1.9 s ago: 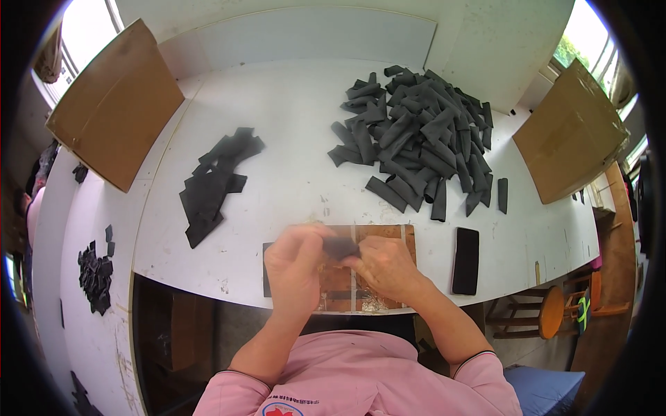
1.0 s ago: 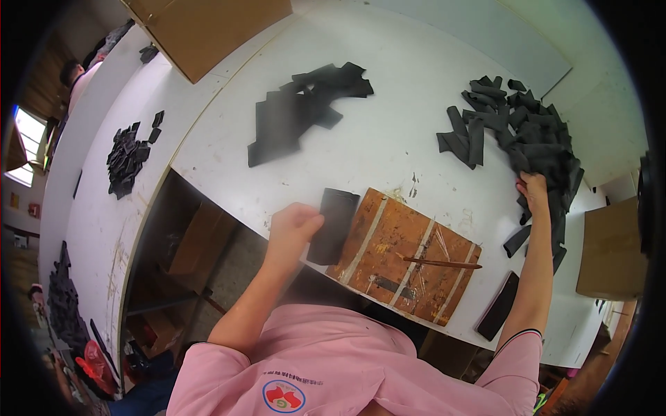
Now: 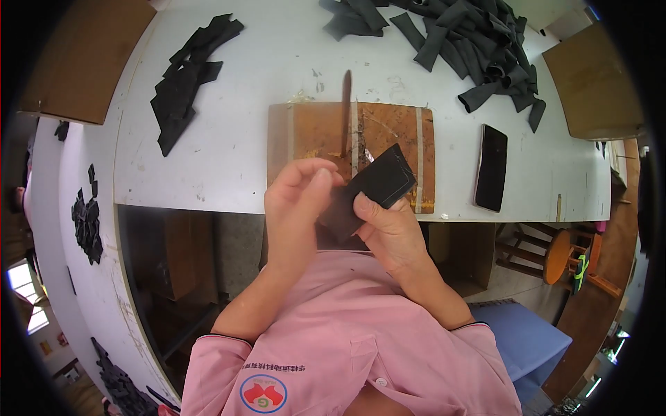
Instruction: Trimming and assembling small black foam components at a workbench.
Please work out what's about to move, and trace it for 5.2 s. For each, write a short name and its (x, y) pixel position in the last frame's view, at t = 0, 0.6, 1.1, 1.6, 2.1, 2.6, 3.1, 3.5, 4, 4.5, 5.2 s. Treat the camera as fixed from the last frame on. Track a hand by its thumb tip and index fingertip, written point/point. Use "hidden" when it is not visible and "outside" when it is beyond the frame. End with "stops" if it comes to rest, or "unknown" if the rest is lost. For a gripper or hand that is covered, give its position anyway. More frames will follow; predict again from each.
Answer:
black foam sleeve: (373, 190) (398, 190) (381, 189) (351, 197) (318, 160) (344, 166) (362, 164) (364, 230) (352, 129) (341, 109) (317, 107)
left hand: (319, 171)/(330, 168) (360, 223)/(353, 205) (343, 200)/(339, 199) (351, 212)/(351, 202) (343, 196)/(341, 188) (346, 223)/(340, 201) (335, 196)/(335, 174) (356, 234)/(360, 189) (335, 127)/(339, 101) (310, 103)/(325, 86) (296, 101)/(318, 87)
right hand: (361, 200)/(358, 181) (391, 188)/(383, 183) (357, 202)/(355, 203) (365, 212)/(370, 201) (362, 200)/(360, 192) (365, 208)/(367, 202) (366, 196)/(362, 201) (389, 205)/(382, 209) (371, 97)/(383, 107) (358, 86)/(360, 115) (342, 87)/(347, 112)

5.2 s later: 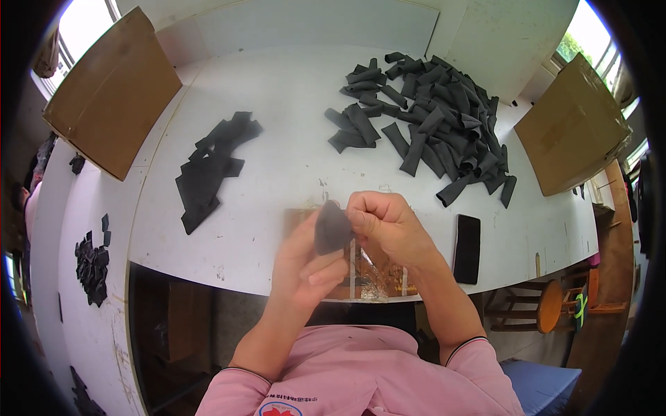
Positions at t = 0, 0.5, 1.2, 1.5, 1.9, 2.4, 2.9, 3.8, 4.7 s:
black foam sleeve: (332, 228) (356, 236) (362, 234) (358, 231) (344, 231) hidden hidden hidden hidden
bunch of flat black foam pieces: (231, 134) (231, 134) (231, 134) (231, 134) (231, 134) (231, 134) (239, 129) (304, 214) (294, 212)
left hand: (316, 221)/(332, 211) (338, 229)/(345, 216) (368, 244)/(369, 237) (344, 222)/(356, 218) (312, 212)/(329, 214) (268, 178)/(260, 164) (244, 138)/(242, 133) (308, 161)/(293, 155) (342, 302)/(323, 274)
right hand: (348, 213)/(351, 229) (359, 225)/(358, 232) (348, 255)/(351, 246) (349, 247)/(357, 246) (347, 247)/(359, 248) (388, 169)/(379, 183) (359, 216)/(363, 212) (356, 211)/(360, 212) (341, 296)/(344, 289)

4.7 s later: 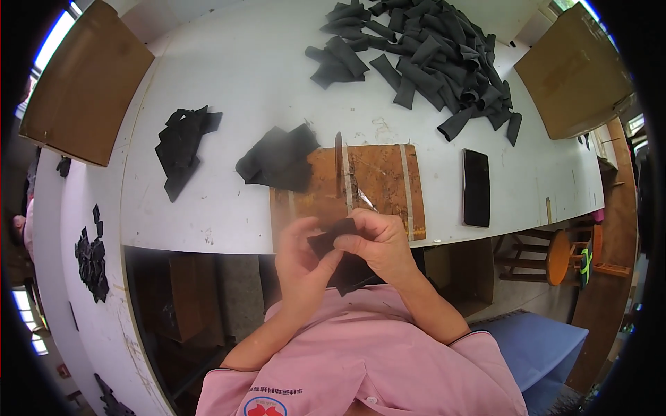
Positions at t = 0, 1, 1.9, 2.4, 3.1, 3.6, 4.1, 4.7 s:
black foam sleeve: (338, 250) (336, 234) (343, 212) (350, 238) (331, 158) (334, 159) (318, 156) (347, 162)
left hand: (339, 252)/(314, 220) (333, 246)/(328, 242) (313, 233)/(311, 224) (344, 234)/(340, 214) (302, 148)/(318, 131) (317, 157)/(325, 134) (291, 148)/(303, 132) (324, 165)/(332, 149)
right hand: (337, 245)/(340, 235) (334, 249)/(339, 237) (334, 236)/(337, 245) (356, 227)/(359, 225) (347, 138)/(351, 164) (346, 134)/(352, 159) (333, 142)/(338, 162) (350, 141)/(360, 147)

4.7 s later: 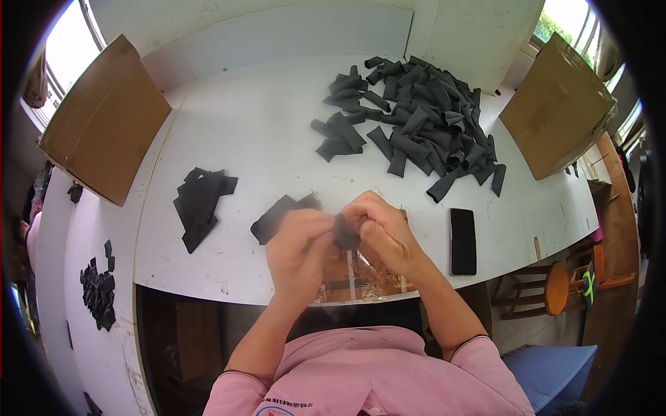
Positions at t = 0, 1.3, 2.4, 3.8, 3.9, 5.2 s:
black foam sleeve: (346, 233) (345, 235) (400, 88) hidden hidden hidden
left hand: (328, 235)/(334, 224) (354, 240)/(353, 226) (284, 194)/(277, 188) (319, 281)/(322, 278) (321, 282)/(323, 280) (333, 278)/(330, 261)
right hand: (347, 217)/(356, 220) (340, 250)/(344, 248) (380, 119)/(368, 144) (349, 278)/(350, 277) (349, 278)/(350, 277) (343, 274)/(343, 277)

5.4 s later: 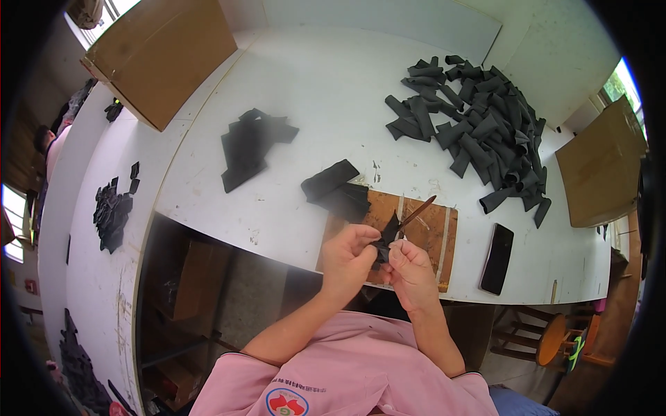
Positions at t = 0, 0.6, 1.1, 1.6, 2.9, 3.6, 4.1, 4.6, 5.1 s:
black foam sleeve: (384, 241) (395, 255) (390, 213) (393, 207) (387, 212) (506, 102) (483, 145) (457, 185) (457, 185)
black foam sleeve: (330, 179) (330, 179) (330, 179) (330, 179) (330, 179) (330, 179) (322, 164) (380, 264) (380, 293)
left hand: (373, 249)/(376, 232) (398, 243)/(403, 232) (381, 203)/(398, 195) (404, 211)/(406, 203) (387, 185)/(398, 186) (327, 159)/(321, 151) (317, 178)/(316, 178) (358, 254)/(362, 242) (374, 271)/(377, 268)
right hand: (393, 250)/(389, 257) (417, 239)/(417, 245) (414, 199)/(409, 221) (417, 220)/(429, 207) (399, 231)/(411, 227) (480, 131)/(457, 154) (385, 266)/(389, 264) (392, 263)/(396, 258) (391, 283)/(394, 278)

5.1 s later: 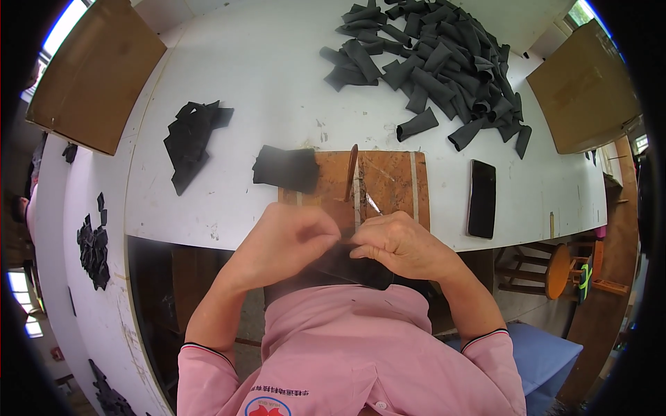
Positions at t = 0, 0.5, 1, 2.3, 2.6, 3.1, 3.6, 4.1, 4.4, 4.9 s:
black foam sleeve: (349, 264) (340, 216) (306, 215) (331, 228) (327, 306) (340, 138) (384, 131) (382, 233) (350, 306) (363, 354)
left hand: (331, 243)/(333, 238) (317, 241)/(316, 234) (325, 224)/(319, 212) (330, 220)/(333, 212) (308, 251)/(366, 186) (314, 145)/(335, 118) (339, 175)/(348, 108) (347, 231)/(350, 142) (322, 271)/(346, 174) (348, 245)/(347, 216)
right hand: (355, 252)/(358, 245) (348, 226)/(362, 215) (348, 221)/(347, 213) (353, 221)/(361, 223) (371, 220)/(383, 215) (389, 146)/(383, 167) (362, 152)/(354, 151) (392, 163)/(390, 147) (386, 238)/(400, 218) (358, 250)/(373, 235)

